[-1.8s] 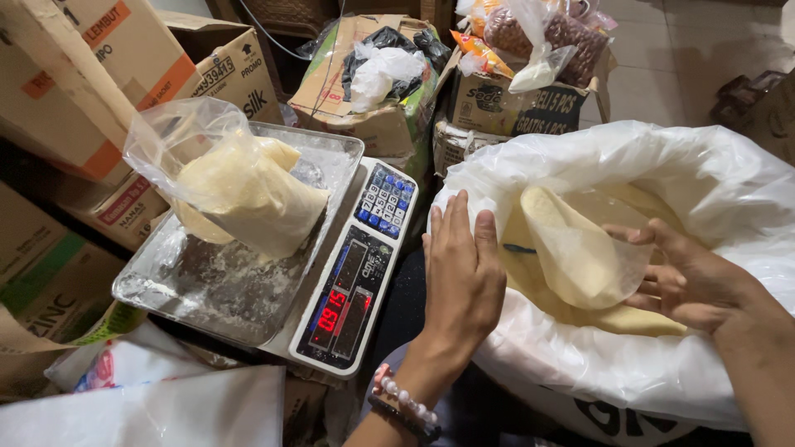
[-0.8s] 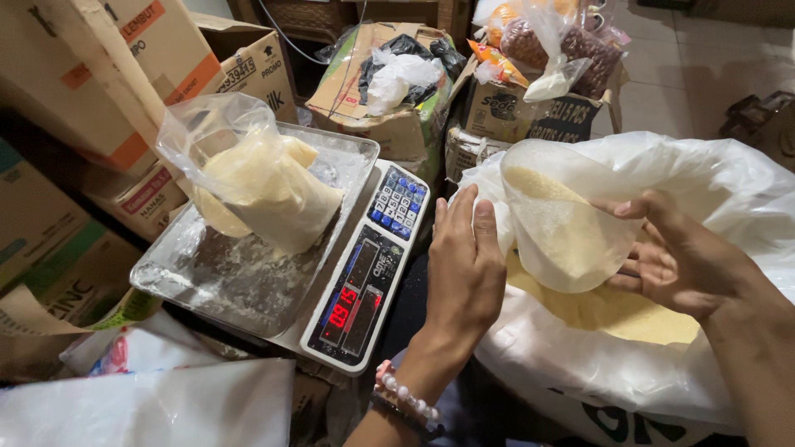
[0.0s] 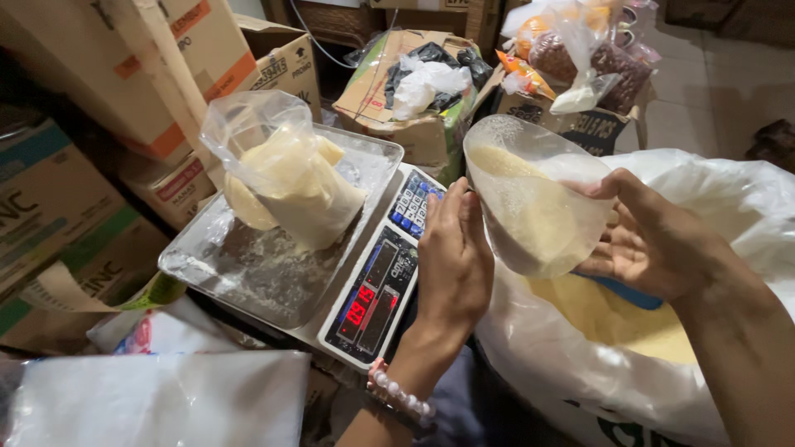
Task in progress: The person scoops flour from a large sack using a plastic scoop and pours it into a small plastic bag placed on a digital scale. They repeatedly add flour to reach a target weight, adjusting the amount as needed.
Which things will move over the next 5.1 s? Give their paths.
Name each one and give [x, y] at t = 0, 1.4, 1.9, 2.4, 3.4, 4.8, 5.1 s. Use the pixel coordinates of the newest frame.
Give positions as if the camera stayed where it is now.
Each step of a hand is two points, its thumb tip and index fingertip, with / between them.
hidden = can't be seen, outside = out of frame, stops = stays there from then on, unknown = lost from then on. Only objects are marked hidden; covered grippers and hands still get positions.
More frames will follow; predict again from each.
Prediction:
translucent plastic scoop: [537, 199] [362, 146] [343, 125] [333, 112] [312, 71] [294, 59] [293, 58]
left hand: [471, 194]/[480, 181] [276, 182]/[293, 168] [256, 187]/[279, 177] [213, 194]/[226, 189] [219, 186]/[207, 160] [225, 189]/[211, 160] [225, 188]/[212, 161]
right hand: [592, 192]/[585, 201] [402, 129]/[401, 137] [378, 99]/[388, 106] [365, 81]/[384, 89] [314, 21]/[345, 30] [276, 25]/outside [271, 23]/outside

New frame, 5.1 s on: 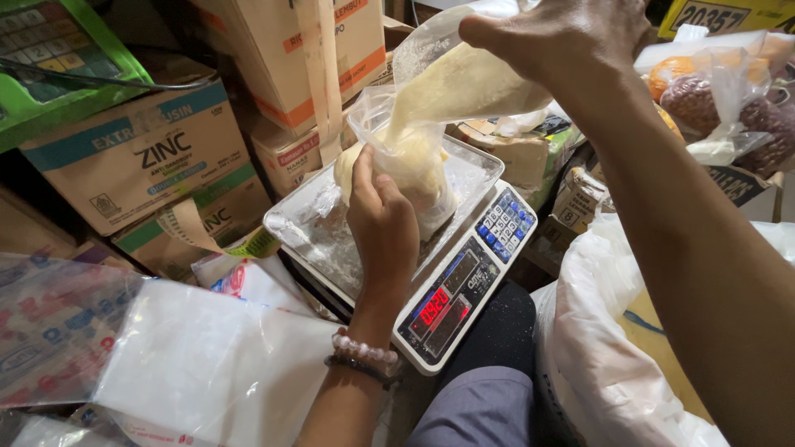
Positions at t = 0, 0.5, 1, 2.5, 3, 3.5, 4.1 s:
right hand: [469, 32]/outside [469, 36]/outside [482, 35]/[553, 5] unknown

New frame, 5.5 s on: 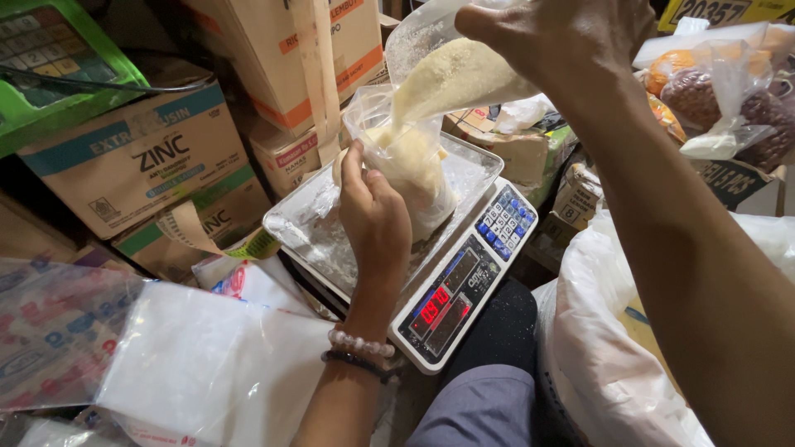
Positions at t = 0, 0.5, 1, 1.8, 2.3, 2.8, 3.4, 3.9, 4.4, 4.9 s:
translucent plastic scoop: hidden [465, 57] [475, 55] [478, 55] hidden hidden [486, 63] [486, 62] [500, 73] [543, 110]
left hand: [369, 170]/[358, 141] [367, 170]/[359, 143] [364, 168]/[351, 140] [363, 169]/[351, 143] [365, 170]/[355, 145] [368, 171]/[360, 143] [369, 167]/[358, 144] [369, 168]/[358, 143] [376, 176]/[362, 145] [402, 180]/[370, 150]

